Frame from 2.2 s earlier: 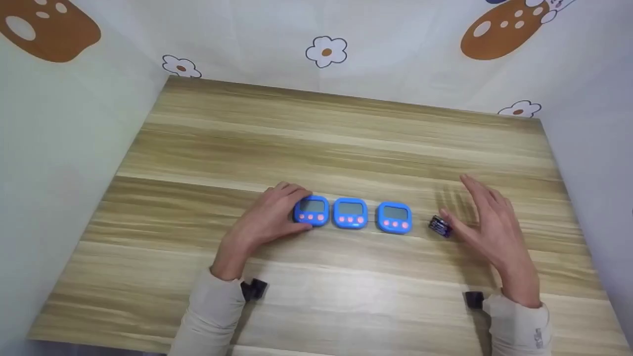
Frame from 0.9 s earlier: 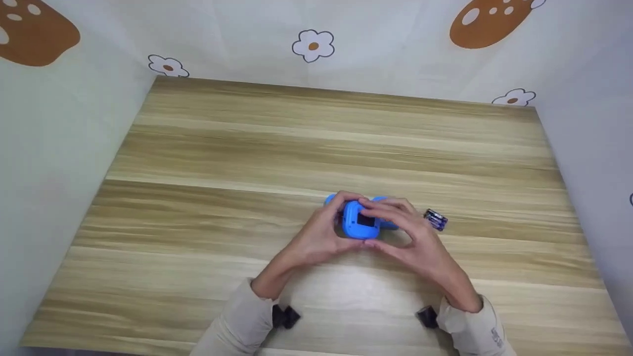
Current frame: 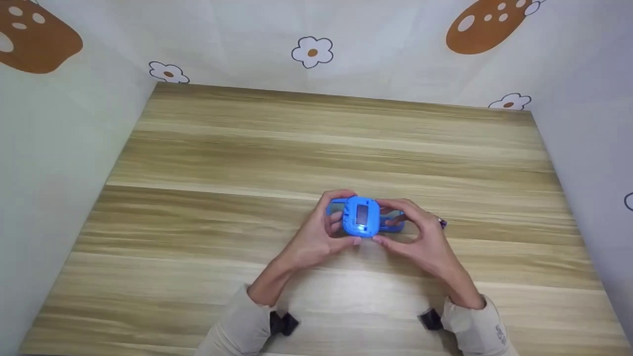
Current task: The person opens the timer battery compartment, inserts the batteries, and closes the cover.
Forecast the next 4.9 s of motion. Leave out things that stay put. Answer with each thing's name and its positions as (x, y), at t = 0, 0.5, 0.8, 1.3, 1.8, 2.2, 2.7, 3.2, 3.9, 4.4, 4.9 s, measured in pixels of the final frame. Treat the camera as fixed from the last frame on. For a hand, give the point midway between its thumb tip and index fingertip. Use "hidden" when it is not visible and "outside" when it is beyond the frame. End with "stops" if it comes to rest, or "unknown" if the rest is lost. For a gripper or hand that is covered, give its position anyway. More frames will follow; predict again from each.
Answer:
blue digital timer: (361, 217) (349, 230) (350, 232) (355, 237) (352, 233) (350, 232) (348, 232) (348, 226) (349, 226) stops
blue battery cover: (374, 218) (363, 232) (365, 233) (372, 239) (388, 257) stops
dark AAA battery: (436, 219) (436, 219) (436, 219) (436, 219) (436, 219) (434, 218) (438, 212) (372, 227) (361, 226) stops
left hand: (353, 220) (356, 223) (358, 225) (360, 227) (356, 224) (354, 222) (352, 221) (352, 219) (358, 224) (360, 230) (359, 232)
right hand: (373, 224) (362, 236) (361, 238) (371, 242) (386, 263) (432, 223) (441, 218) (373, 232) (363, 233) (363, 233) (388, 251)

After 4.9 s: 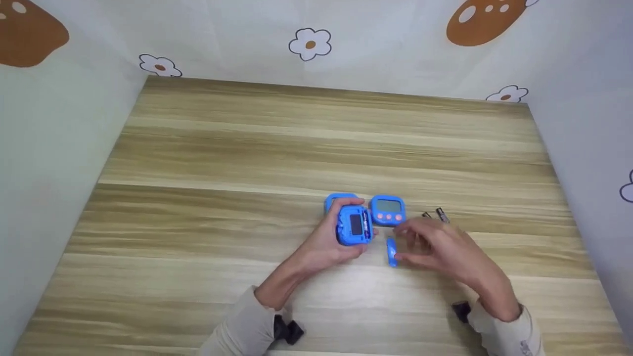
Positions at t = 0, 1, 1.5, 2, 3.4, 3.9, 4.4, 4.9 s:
blue digital timer: (354, 224) (351, 223) (341, 213) (340, 213) (355, 234) (359, 225) (356, 221) (355, 221)
blue battery cover: (392, 252) (340, 289) (328, 296) (371, 228) (371, 236) (376, 224) (371, 217) (369, 219)
dark AAA battery: (366, 224) (363, 223) (353, 213) (350, 213) hidden hidden hidden hidden
left hand: (361, 228) (358, 225) (349, 214) (348, 211) (363, 224) (365, 230) (362, 222) (360, 222)
right hand: (390, 246) (380, 252) (324, 297) (366, 230) (365, 241) (370, 227) (365, 216) (365, 221)

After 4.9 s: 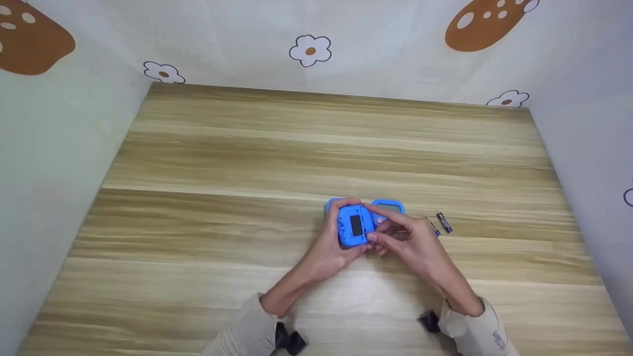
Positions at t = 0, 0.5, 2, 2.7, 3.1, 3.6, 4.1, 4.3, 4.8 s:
blue digital timer: (355, 225) (354, 224) (357, 230) (365, 230) (362, 229) (321, 215) (304, 215) stops
blue digital timer: (330, 206) (330, 206) (330, 206) (330, 206) (330, 206) (330, 206) (330, 206) (328, 217) (349, 216)
blue battery cover: (369, 223) (367, 224) (371, 231) (365, 241) hidden hidden hidden hidden hidden
left hand: (359, 227) (358, 226) (360, 233) (360, 235) (361, 231) (322, 220) (303, 219) (318, 216) (343, 216)
right hand: (364, 225) (364, 227) (373, 233) (373, 233) (368, 236) (329, 220) (311, 219) (334, 214) (356, 217)

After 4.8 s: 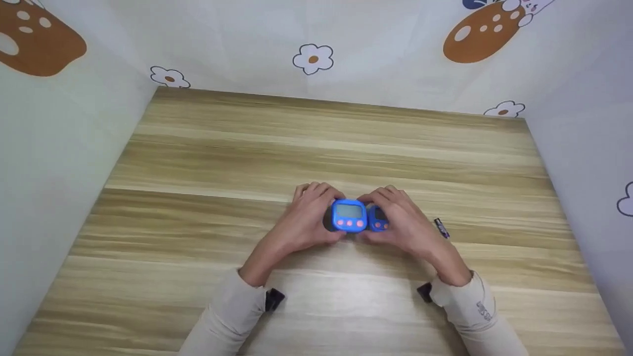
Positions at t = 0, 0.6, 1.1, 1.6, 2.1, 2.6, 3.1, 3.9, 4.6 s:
blue digital timer: (349, 216) (377, 224) (376, 231) (380, 213) (374, 220) (360, 231) stops
blue battery cover: hidden hidden hidden (385, 222) (382, 223) (370, 236) (372, 239) stops
left hand: (342, 219) (362, 232) (370, 238) (357, 221) (361, 227) (364, 227) (365, 230) stops
right hand: (355, 221) (379, 233) (370, 240) (389, 221) (378, 230) (368, 242) stops

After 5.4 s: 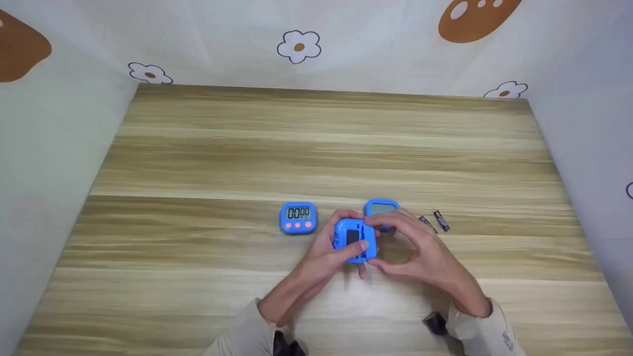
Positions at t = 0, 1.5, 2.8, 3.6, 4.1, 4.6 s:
blue battery cover: (371, 241) (450, 219) (451, 218) (451, 218) (453, 212) (375, 228)
dark AAA battery: (441, 221) (441, 221) (366, 226) stops
right hand: (367, 245) (440, 224) (366, 232) (437, 218) (445, 214) (377, 225)

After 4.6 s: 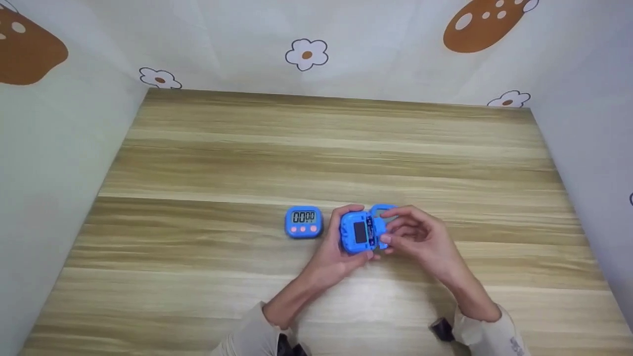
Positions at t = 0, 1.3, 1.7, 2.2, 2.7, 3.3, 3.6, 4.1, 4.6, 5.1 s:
blue digital timer: (358, 232) (358, 237) (358, 238) (359, 238) (363, 242) (367, 241) (375, 243) (357, 225) (352, 222) hidden
blue digital timer: (385, 213) (385, 213) (385, 213) (385, 213) (385, 213) (385, 213) (385, 213) (385, 213) (392, 223) (402, 222)
blue battery cover: (381, 232) (373, 237) (373, 238) (374, 239) (379, 244) (369, 253) hidden hidden hidden hidden
left hand: (363, 233) (367, 235) (365, 232) (365, 232) (367, 241) (366, 245) (370, 246) (352, 231) (358, 223) (382, 224)
right hand: (382, 230) (373, 246) (373, 245) (375, 244) (378, 244) (378, 245) (375, 251) (362, 232) (381, 225) (398, 226)

